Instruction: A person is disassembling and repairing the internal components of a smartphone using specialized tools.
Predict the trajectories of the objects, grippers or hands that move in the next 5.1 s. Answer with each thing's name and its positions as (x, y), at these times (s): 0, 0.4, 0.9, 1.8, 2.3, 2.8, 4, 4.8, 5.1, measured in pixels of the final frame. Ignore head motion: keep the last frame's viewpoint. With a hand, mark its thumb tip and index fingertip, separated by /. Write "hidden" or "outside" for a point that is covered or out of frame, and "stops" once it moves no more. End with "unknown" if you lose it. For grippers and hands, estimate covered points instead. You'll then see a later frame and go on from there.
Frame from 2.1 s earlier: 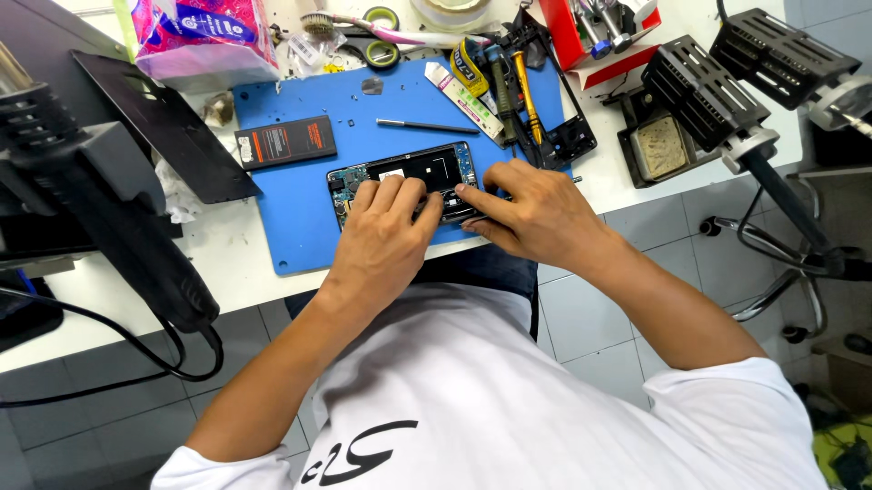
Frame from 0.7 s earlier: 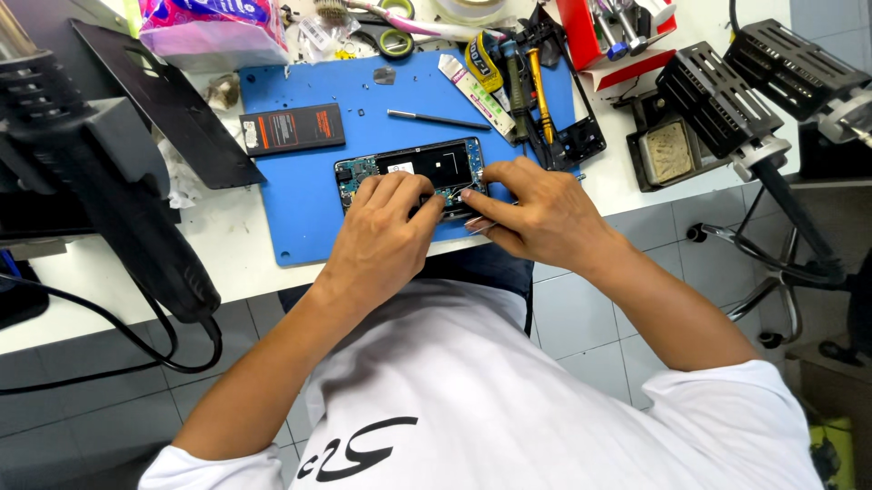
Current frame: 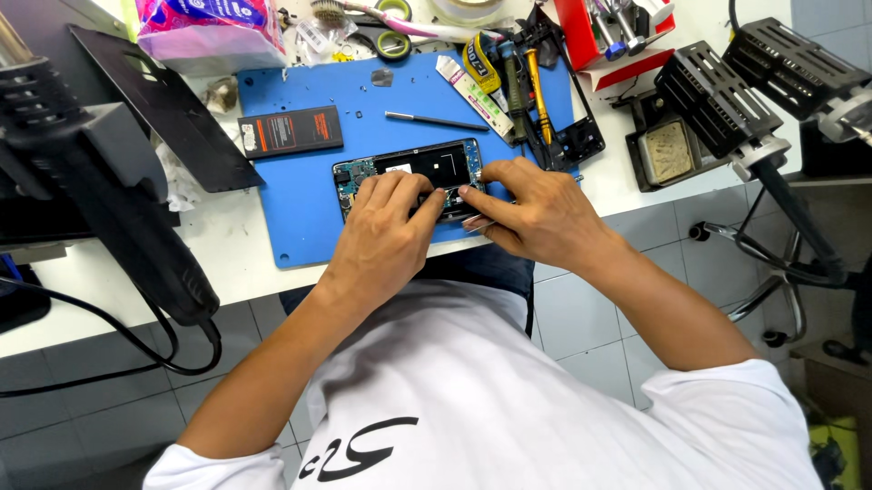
metal tweezers: (477, 222) (476, 221) (475, 221) (475, 195) (477, 189) (476, 190) (480, 220) (474, 224) (464, 227)
left hand: (433, 200)/(440, 196) (433, 203)/(442, 196) (438, 207)/(442, 199) (436, 204)/(438, 204) (447, 226)/(444, 218) (449, 224)/(445, 216) (442, 223)/(441, 214) (421, 231)/(412, 180) (422, 230)/(416, 179)
right hand: (468, 215)/(461, 191) (468, 214)/(461, 190) (469, 214)/(464, 190) (469, 187)/(462, 187) (464, 185)/(459, 184) (464, 188)/(459, 185) (464, 194)/(454, 192) (458, 203)/(449, 195) (460, 203)/(447, 194)

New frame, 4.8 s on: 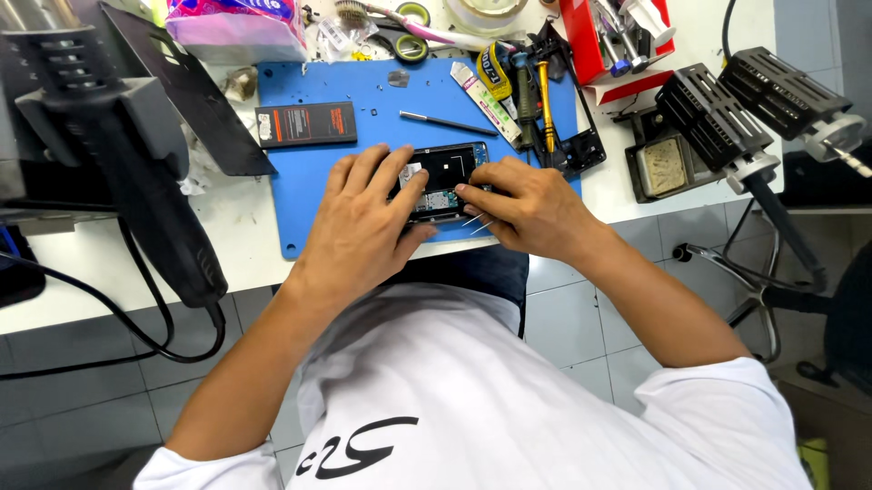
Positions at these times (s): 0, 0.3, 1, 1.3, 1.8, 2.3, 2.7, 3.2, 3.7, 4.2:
metal tweezers: (481, 223) (471, 225) (468, 223) (475, 208) (488, 180) (481, 182) (481, 183) (480, 187) (476, 186) (471, 185)
left hand: (428, 228)/(423, 177) (428, 227)/(426, 177) (433, 222)/(432, 175) (434, 219)/(435, 170) (434, 214)/(433, 162) (433, 216)/(433, 163) (432, 217)/(432, 162) (431, 219)/(432, 162) (432, 221)/(431, 162) (434, 223)/(446, 182)
right hand: (467, 202)/(458, 194) (469, 202)/(456, 193) (481, 197)/(465, 194) (481, 191)/(462, 192) (479, 178)/(459, 176) (476, 183)/(463, 177) (476, 186)/(468, 182) stops

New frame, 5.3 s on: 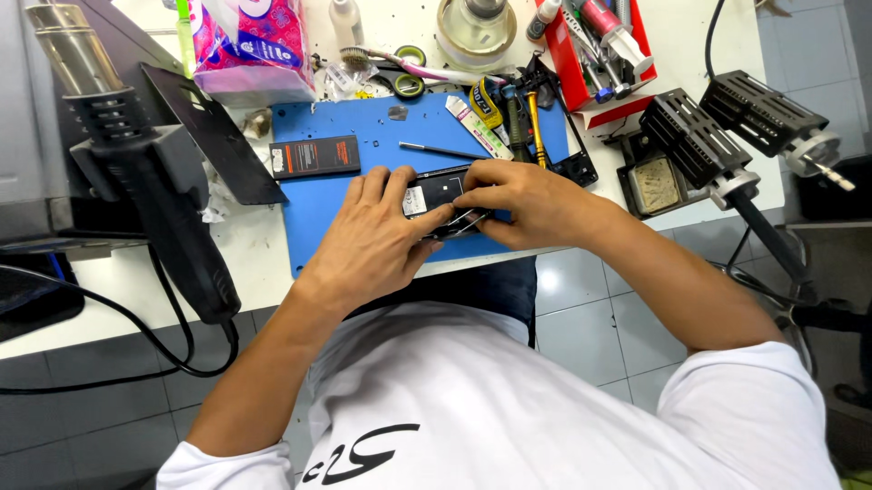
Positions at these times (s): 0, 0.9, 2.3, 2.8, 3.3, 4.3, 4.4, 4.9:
left hand: (437, 241)/(451, 208) (437, 236)/(449, 198) (435, 232)/(463, 153) (438, 228)/(469, 160) (433, 230)/(461, 155) (439, 236)/(448, 205) stops

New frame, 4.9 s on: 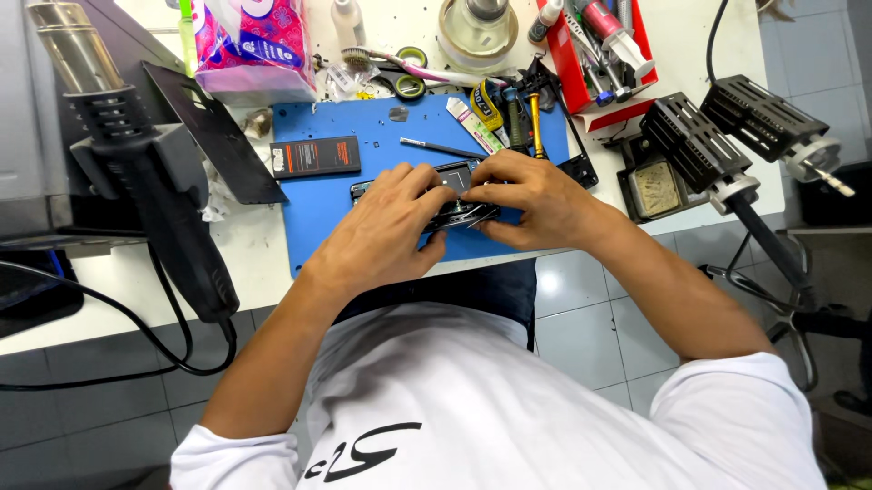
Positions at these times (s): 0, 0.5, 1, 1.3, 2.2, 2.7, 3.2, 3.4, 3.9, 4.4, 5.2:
metal tweezers: (480, 215) (481, 215) (480, 215) (479, 213) (522, 188) (539, 216) (528, 218) (529, 224) (530, 217) (529, 217) (532, 200)
right hand: (475, 215)/(463, 203) (476, 216)/(464, 202) (475, 217)/(464, 201) (475, 217)/(462, 198) (501, 193)/(497, 168) (516, 215)/(501, 180) (486, 215)/(482, 200) (487, 215)/(485, 209) (490, 203)/(489, 201) (488, 202)/(486, 203) (488, 195)/(489, 198)

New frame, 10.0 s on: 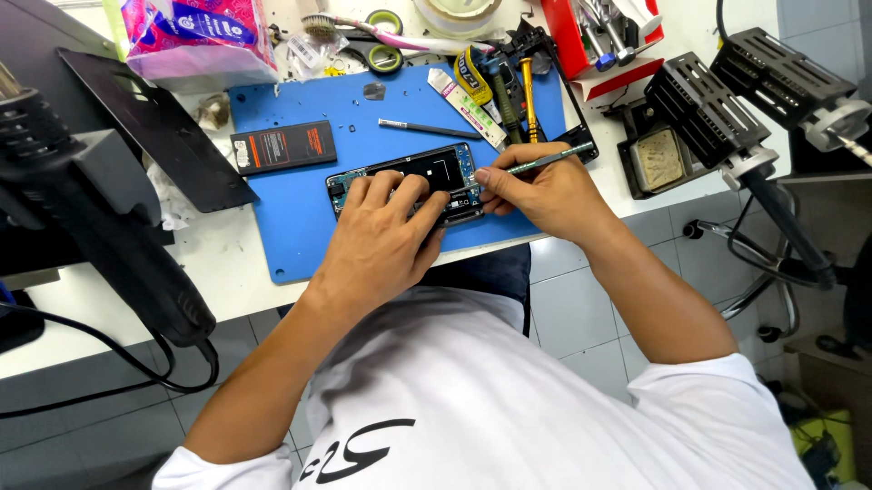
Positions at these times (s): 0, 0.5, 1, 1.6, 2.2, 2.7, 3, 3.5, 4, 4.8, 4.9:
metal tweezers: (526, 167) (532, 173) (540, 176) (511, 198) (501, 193) (496, 192) (493, 196) (483, 190) (476, 186) (500, 179) (498, 178)
left hand: (433, 227)/(439, 203) (434, 228)/(441, 201) (449, 234)/(452, 200) (455, 223)/(456, 194) (451, 221)/(453, 197) (439, 223)/(441, 203) (432, 223)/(436, 204) (424, 223)/(433, 205) (433, 228)/(435, 211) (437, 233)/(436, 208) (437, 234)/(437, 208)
right hand: (477, 172)/(482, 186) (485, 172)/(487, 183) (494, 172)/(494, 174) (492, 182)/(479, 183) (472, 180)/(467, 180) (469, 180)/(469, 178) (466, 179)/(475, 180) (454, 172)/(477, 178) (453, 177)/(472, 175) (461, 175)/(478, 157) (456, 184)/(478, 156)

